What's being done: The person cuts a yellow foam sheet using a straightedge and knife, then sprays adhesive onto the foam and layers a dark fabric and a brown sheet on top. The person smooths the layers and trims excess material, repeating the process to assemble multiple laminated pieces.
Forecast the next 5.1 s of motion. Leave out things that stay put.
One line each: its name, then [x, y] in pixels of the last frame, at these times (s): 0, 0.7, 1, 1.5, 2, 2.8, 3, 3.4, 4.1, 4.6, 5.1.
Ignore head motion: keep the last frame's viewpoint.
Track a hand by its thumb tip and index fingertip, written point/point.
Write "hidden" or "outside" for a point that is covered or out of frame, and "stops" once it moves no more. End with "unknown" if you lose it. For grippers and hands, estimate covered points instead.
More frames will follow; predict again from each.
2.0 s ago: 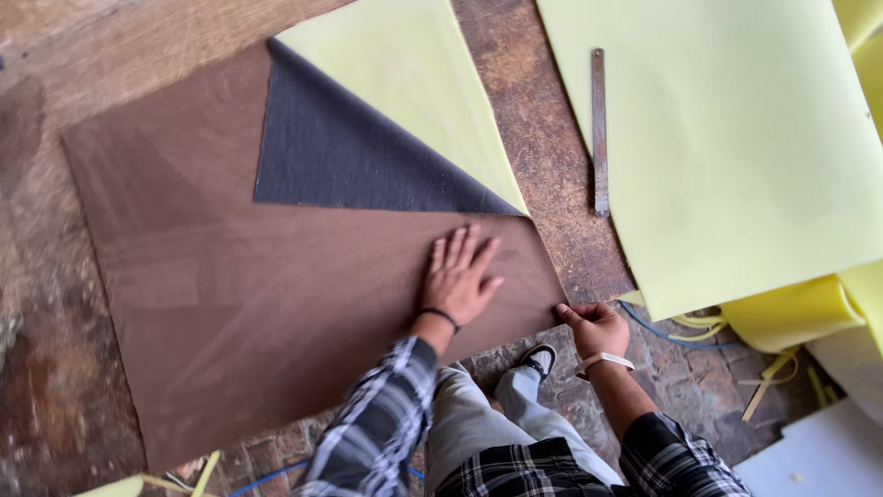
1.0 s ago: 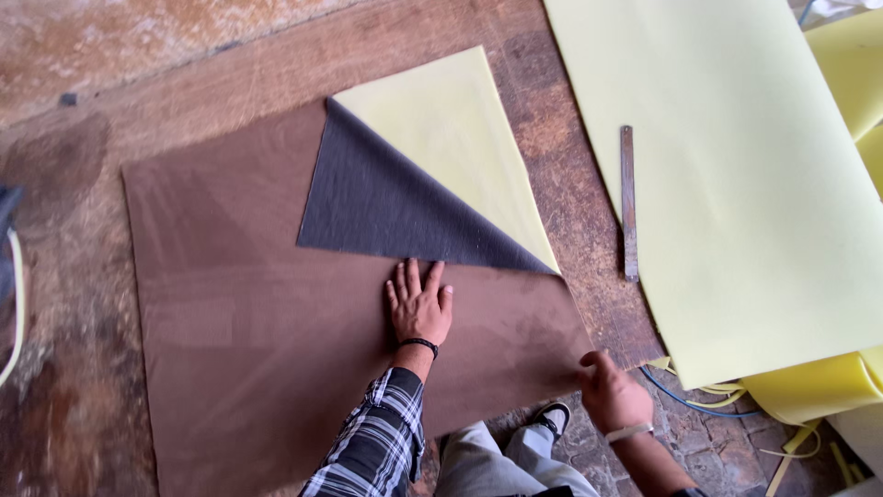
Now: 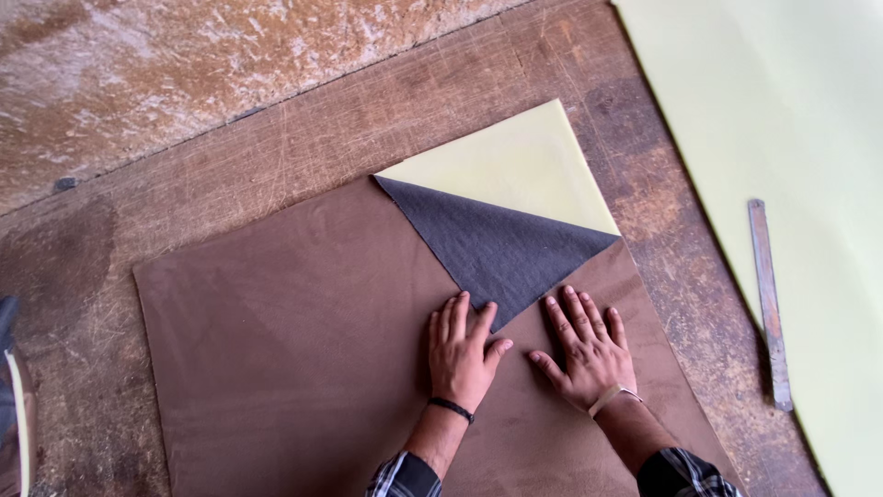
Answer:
brown fabric-covered foam panel: [407, 352] [404, 318] [389, 301] [441, 380] stops
left hand: [505, 333]/[488, 303] [539, 162]/[542, 151] [501, 185]/[492, 157] [456, 183]/[429, 146] [468, 209]/[433, 175] [487, 254]/[452, 212] [488, 264]/[452, 221] [564, 494]/[531, 443] outside/[518, 450] [476, 316]/[447, 268] [457, 199]/[430, 155]
right hand: [532, 353]/[552, 297] [422, 252]/[415, 198] [484, 181]/[470, 133] [491, 149]/[519, 97] [498, 158]/[538, 101] [600, 394]/[662, 355] [621, 448]/[684, 408] [605, 427]/[660, 380] [594, 449]/[631, 391] [496, 293]/[527, 238] [487, 162]/[534, 115]

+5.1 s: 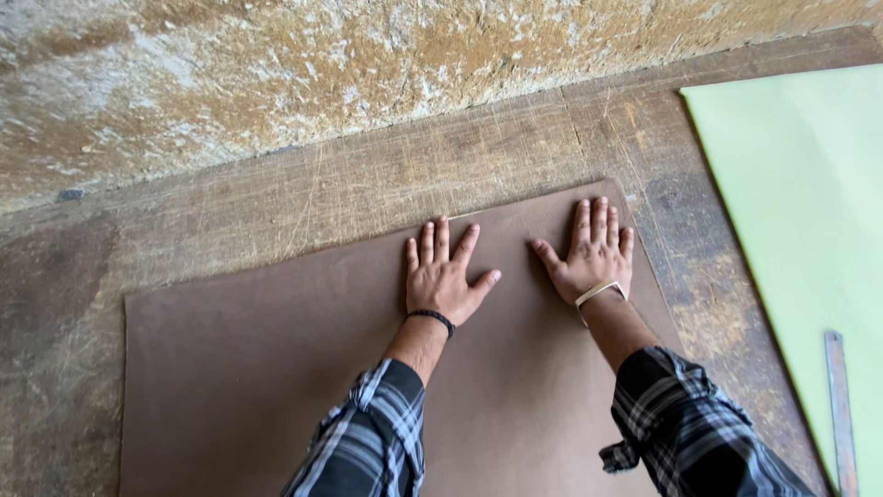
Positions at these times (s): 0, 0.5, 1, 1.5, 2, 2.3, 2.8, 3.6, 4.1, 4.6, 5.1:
brown fabric-covered foam panel: [386, 345] [386, 345] [386, 345] [386, 345] [386, 345] [429, 414] [439, 440] outside outside outside hidden
left hand: [497, 274]/[473, 222] [496, 276]/[473, 225] [496, 296]/[478, 253] outside outside outside outside outside unknown
right hand: [535, 240]/[591, 199] [554, 261]/[613, 224] [616, 471]/[678, 431] outside outside outside outside outside outside outside unknown

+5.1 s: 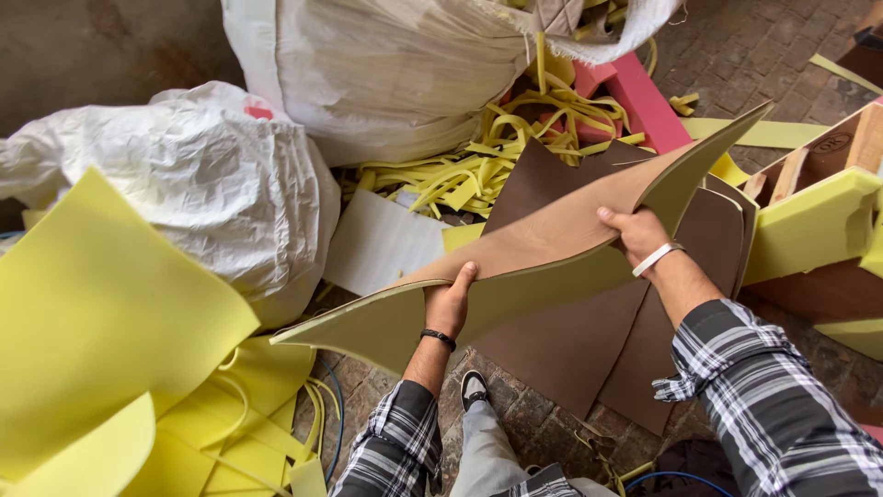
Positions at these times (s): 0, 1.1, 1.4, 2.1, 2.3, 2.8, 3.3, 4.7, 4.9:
brown fabric-covered foam panel: [531, 255] [612, 276] [612, 276] hidden hidden hidden hidden hidden hidden
left hand: [472, 271]/[472, 271] [445, 454]/[453, 445] outside outside outside outside outside outside outside
right hand: [602, 213]/[599, 208] [536, 347]/[530, 341] [384, 437]/[379, 427] outside outside outside outside outside outside

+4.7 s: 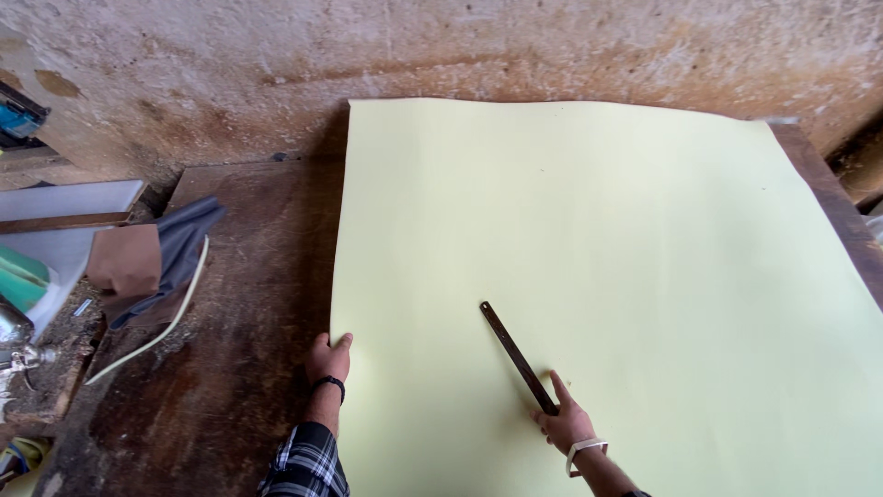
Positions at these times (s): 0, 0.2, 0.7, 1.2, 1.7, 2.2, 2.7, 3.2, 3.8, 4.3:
large pale yellow foam sheet: [593, 297] [565, 295] [557, 302] [564, 321] [561, 316] [576, 320] [570, 319] [575, 322] [559, 332] [559, 332]
steel ruler: [519, 359] [512, 366] [543, 377] [580, 402] [586, 423] [604, 455] [597, 456] [588, 458] [580, 464] [645, 475]
left hand: [353, 328]/[341, 332] [329, 329]/[321, 333] [320, 338]/[312, 341] [320, 418]/[297, 421] [294, 468]/[298, 463] [376, 493]/[381, 490] outside outside [463, 493]/[458, 485] [522, 409]/[520, 411]
right hand: [535, 416]/[557, 371] [524, 422]/[552, 378] [550, 429]/[562, 418] [575, 458]/[583, 454] [574, 491]/[580, 483] outside/[580, 485] outside outside outside outside

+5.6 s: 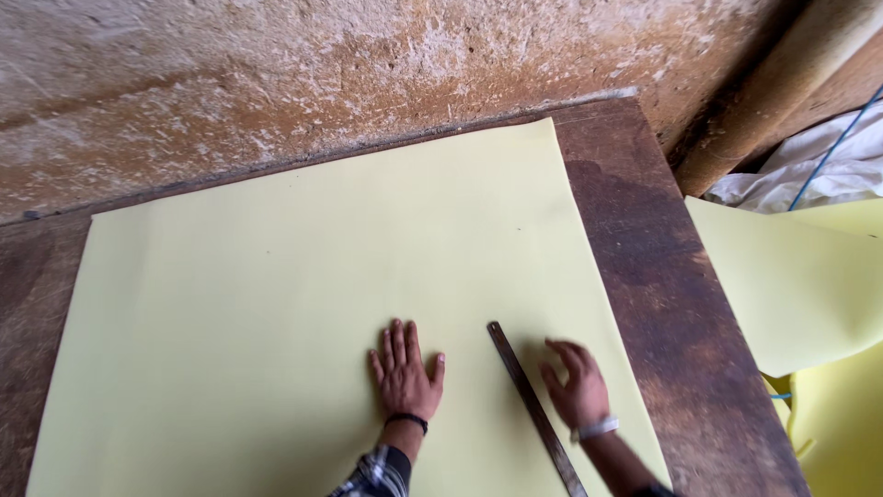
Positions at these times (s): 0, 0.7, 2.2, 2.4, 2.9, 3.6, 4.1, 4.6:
left hand: [440, 353]/[407, 319] [443, 347]/[407, 313] [305, 181]/[303, 184] [302, 179]/[298, 181] [339, 445]/[337, 467] outside outside outside
right hand: [542, 364]/[549, 341] [492, 246]/[491, 250] [435, 305]/[440, 307] [434, 307]/[439, 310] [427, 277]/[435, 280] outside outside outside

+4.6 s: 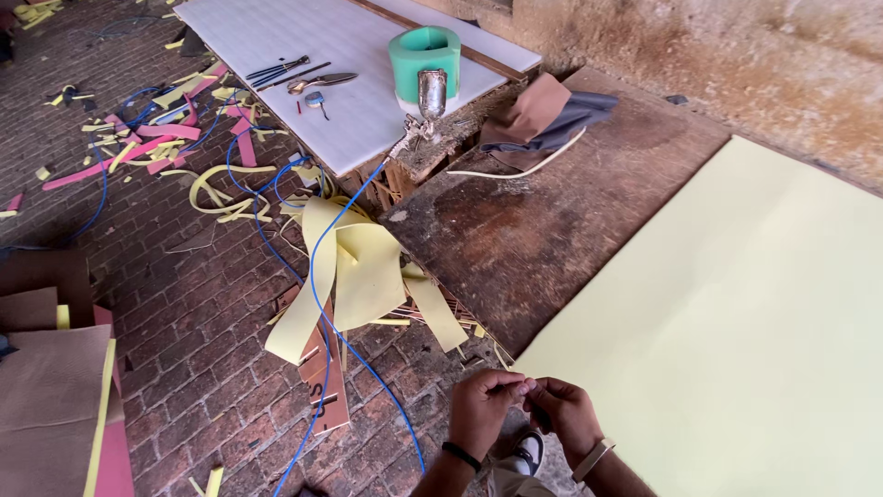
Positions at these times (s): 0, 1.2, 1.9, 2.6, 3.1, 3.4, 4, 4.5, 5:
thin yellow foam strip: [524, 173] [517, 192] [403, 225] [418, 214] stops
crumpled brown fabric with dark backing: [541, 120] [541, 120] [536, 129] [648, 265] [681, 318] [849, 365] [723, 415] [754, 389] outside
left hand: [525, 386]/[521, 380] [504, 222]/[503, 214] [362, 247]/[362, 245] [571, 269]/[580, 209] [655, 254]/[650, 260] [760, 268]/[744, 260] [621, 387]/[623, 397] [701, 386]/[707, 381] [723, 232]/[711, 234]
right hand: [532, 382]/[525, 395] [525, 269]/[515, 269] [537, 133]/[544, 136] [819, 396]/[818, 379] [747, 432]/[734, 415] outside outside [769, 454]/[754, 434] outside

